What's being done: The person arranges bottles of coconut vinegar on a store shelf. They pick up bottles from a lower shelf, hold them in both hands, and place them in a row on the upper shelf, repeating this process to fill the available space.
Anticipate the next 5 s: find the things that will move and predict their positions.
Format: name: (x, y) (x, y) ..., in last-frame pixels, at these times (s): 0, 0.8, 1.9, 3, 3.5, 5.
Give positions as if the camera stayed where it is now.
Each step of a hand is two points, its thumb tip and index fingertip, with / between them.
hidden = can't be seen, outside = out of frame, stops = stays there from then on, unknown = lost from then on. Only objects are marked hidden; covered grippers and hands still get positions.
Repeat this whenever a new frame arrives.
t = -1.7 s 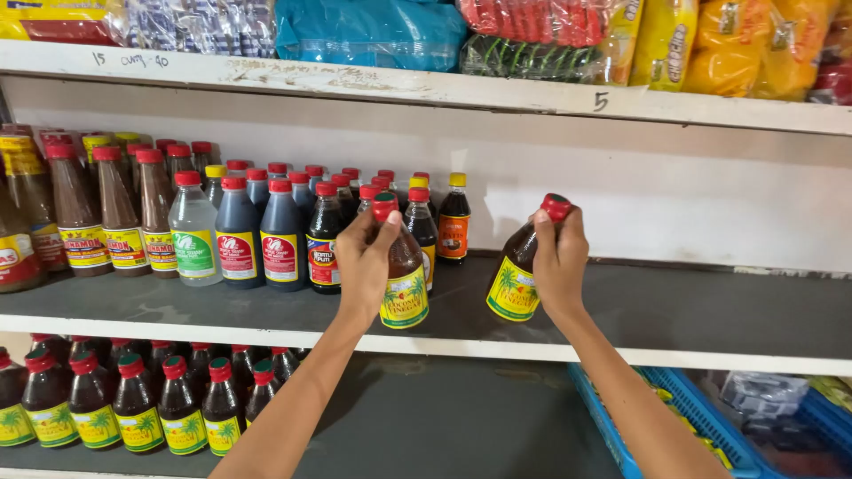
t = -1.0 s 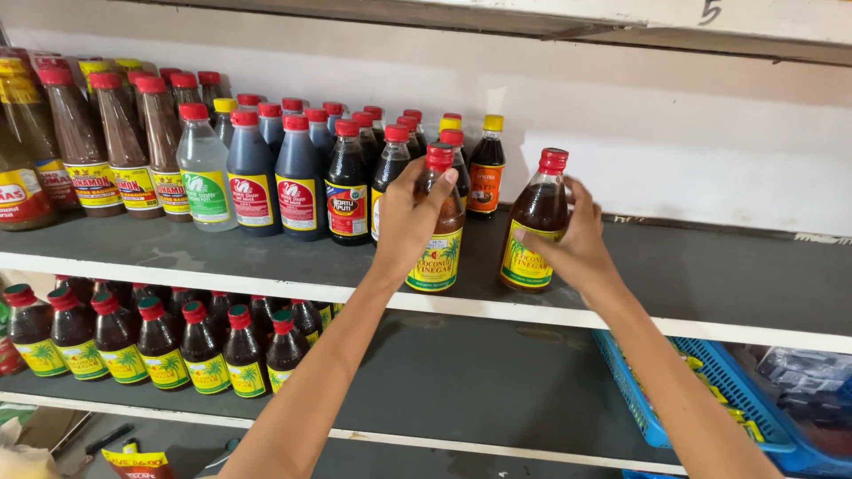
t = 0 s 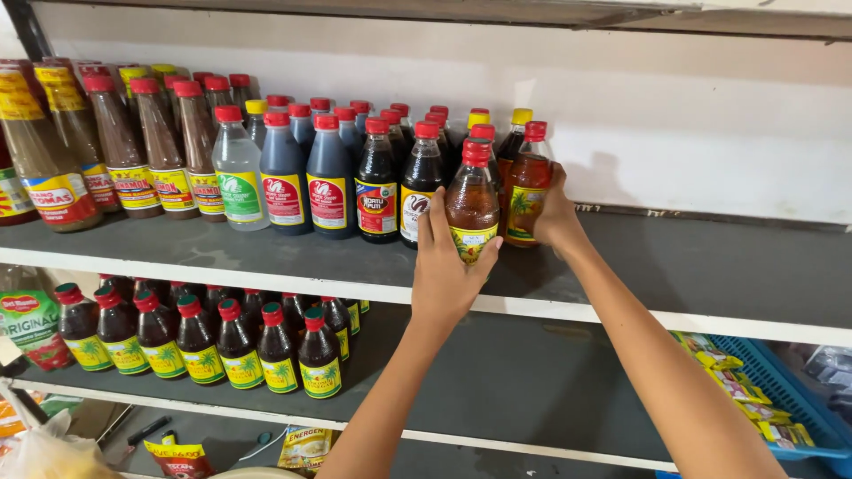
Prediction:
red-capped coconut vinegar bottle: (527, 189) (517, 176) (518, 173) (511, 158) stops
red-capped coconut vinegar bottle: (471, 213) (471, 209) (472, 210) (489, 220) (531, 215) (527, 194)
left hand: (498, 239)/(437, 186) (500, 236)/(435, 187) (498, 245)/(433, 190) (513, 268)/(448, 222) (552, 266)/(490, 220) (514, 260)/(492, 222)
right hand: (512, 219)/(551, 163) (498, 198)/(538, 158) (508, 220)/(557, 165) (557, 264)/(560, 263) (557, 270)/(566, 251) (524, 247)/(552, 215)

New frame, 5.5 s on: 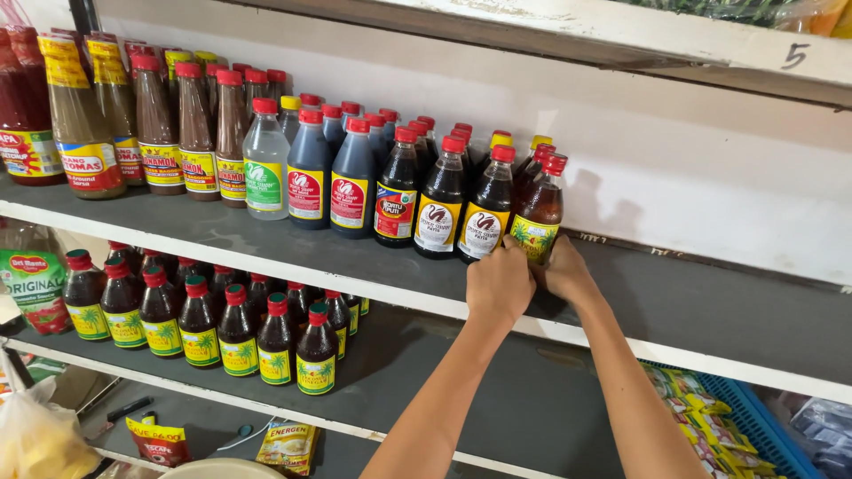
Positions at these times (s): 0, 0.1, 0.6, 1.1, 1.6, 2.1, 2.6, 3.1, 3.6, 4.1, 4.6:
left hand: (520, 274)/(505, 245) (518, 272)/(504, 242) (517, 271)/(507, 245) (522, 271)/(508, 249) (523, 273)/(508, 246) (527, 265)/(517, 270) (541, 312)/(513, 308) (505, 374)/(523, 300) (486, 399)/(511, 329) (416, 458)/(417, 424) (208, 442)/(222, 419)
right hand: (523, 262)/(544, 245) (518, 256)/(546, 245) (516, 249)/(538, 249) (517, 256)/(547, 248) (525, 254)/(548, 249) (521, 263)/(565, 248) (540, 284)/(573, 270) (555, 307)/(555, 312) (537, 373)/(560, 323) (423, 449)/(426, 402) (280, 468)/(272, 463)

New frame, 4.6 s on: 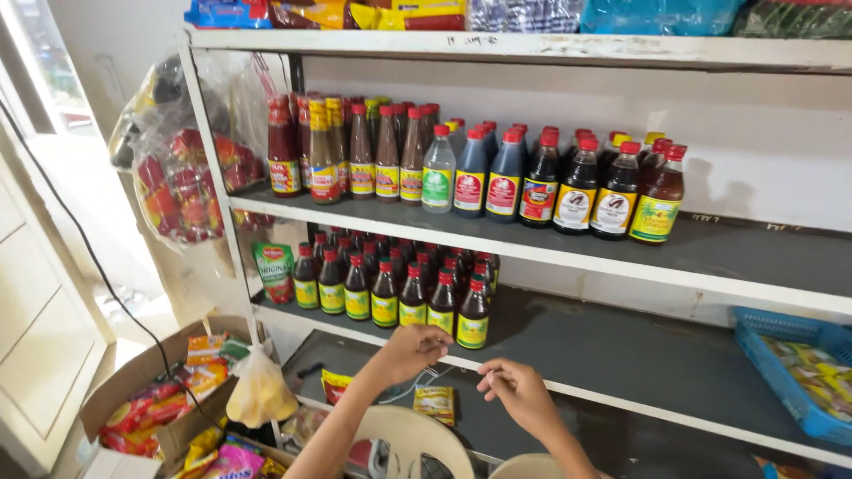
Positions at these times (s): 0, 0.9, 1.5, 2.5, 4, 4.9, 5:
red-capped coconut vinegar bottle: (473, 317) (473, 317) (473, 317) (473, 317) (480, 337) (471, 472) outside
red-capped coconut vinegar bottle: (442, 307) (442, 307) (442, 307) (452, 310) (429, 320) (369, 396) (369, 407)
left hand: (445, 352)/(448, 341) (432, 360)/(434, 353) (428, 326)/(427, 312) (452, 299)/(444, 282) (436, 328)/(428, 307) (378, 355)/(395, 341) (379, 370)/(396, 352)
right hand: (490, 375)/(481, 374) (488, 368)/(480, 366) (475, 368)/(471, 369) (487, 332)/(494, 318) (484, 336)/(489, 321) (503, 422)/(490, 411) (504, 444)/(491, 428)

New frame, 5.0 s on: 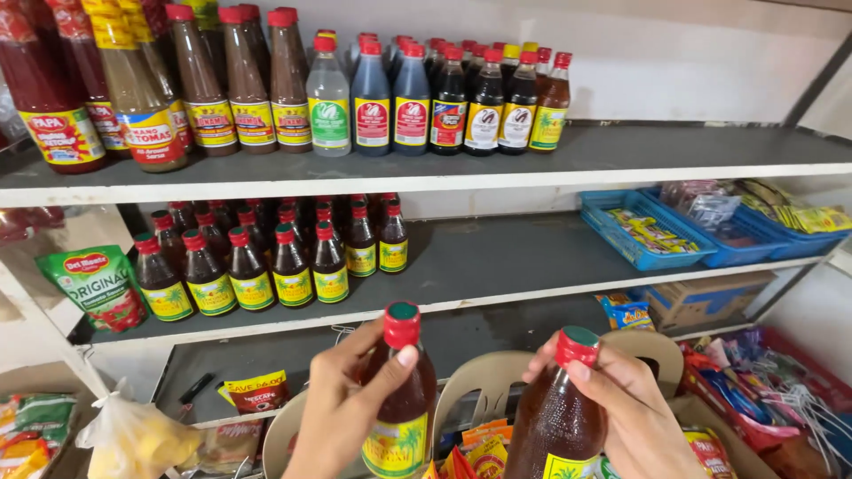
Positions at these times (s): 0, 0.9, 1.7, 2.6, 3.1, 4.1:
red-capped coconut vinegar bottle: (559, 423) outside outside (815, 190) (759, 104) (632, 114)
red-capped coconut vinegar bottle: (397, 399) (728, 411) (745, 340) (701, 174) (624, 100) (578, 108)
left hand: (409, 352)/(405, 321) (731, 367)/(701, 335) (754, 285)/(729, 264) (714, 122)/(707, 123) (627, 58)/(613, 50) (596, 68)/(575, 77)
right hand: (576, 364)/(547, 355) outside outside (832, 143)/(806, 137) (779, 63)/(769, 58) (633, 113)/(631, 91)

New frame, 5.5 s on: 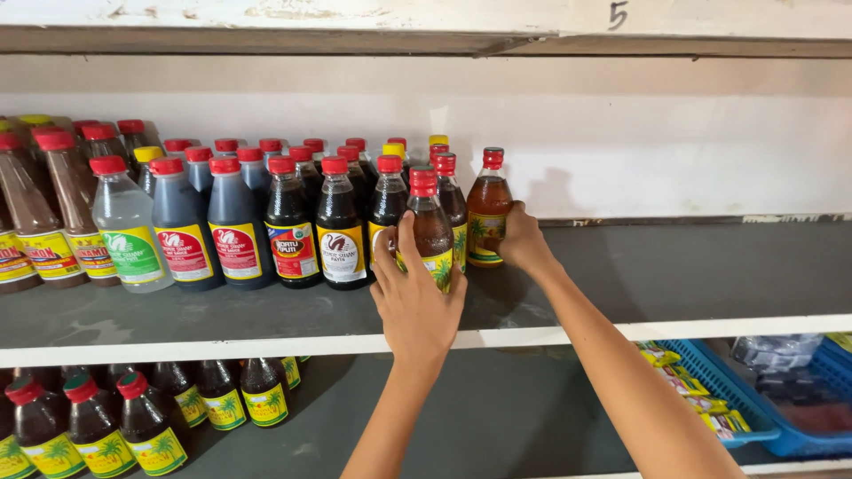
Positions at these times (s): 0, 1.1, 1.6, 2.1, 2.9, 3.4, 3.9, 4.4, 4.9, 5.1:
red-capped coconut vinegar bottle: (489, 210) (480, 192) (476, 191) (483, 189) (477, 175) stops
red-capped coconut vinegar bottle: (426, 239) (427, 234) (426, 231) (433, 235) (439, 252) (555, 236) (533, 244) (518, 241) (495, 218) (487, 210)
left hand: (457, 270)/(403, 215) (456, 266)/(406, 215) (462, 267)/(404, 215) (450, 259)/(401, 215) (457, 267)/(404, 223) (570, 264)/(517, 215) (539, 257)/(500, 223) (484, 275)/(459, 241) (482, 282)/(466, 240) (480, 281)/(459, 240)
right hand: (489, 241)/(510, 212) (469, 219)/(498, 194) (467, 224)/(491, 197) (473, 235)/(493, 201) (540, 271)/(537, 270) (564, 263)/(564, 267) (538, 273)/(548, 262) (515, 282)/(537, 251) (487, 251)/(503, 233) (480, 242)/(488, 228)

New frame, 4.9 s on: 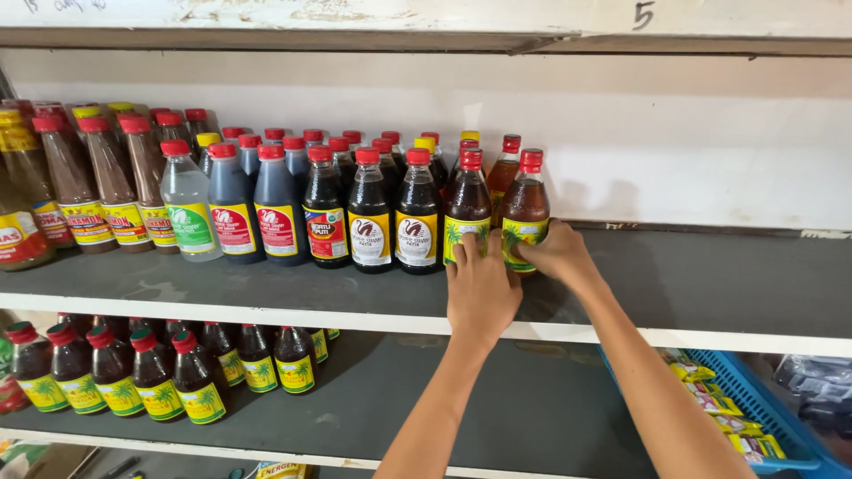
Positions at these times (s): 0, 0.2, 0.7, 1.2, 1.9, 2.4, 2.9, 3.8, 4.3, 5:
red-capped coconut vinegar bottle: (524, 216) (518, 207) (514, 201) (512, 201) (514, 197) (514, 204) stops
left hand: (506, 276)/(492, 234) (504, 274)/(486, 235) (511, 278)/(490, 252) (512, 278)/(495, 262) (516, 264)/(508, 260) (514, 321)/(502, 295) (439, 443)/(439, 400) outside outside outside
right hand: (516, 247)/(533, 232) (509, 239)/(519, 226) (506, 232)/(520, 229) (508, 236)/(522, 225) (513, 245)/(539, 229) (548, 298)/(552, 304) (522, 423)/(531, 368) outside outside outside

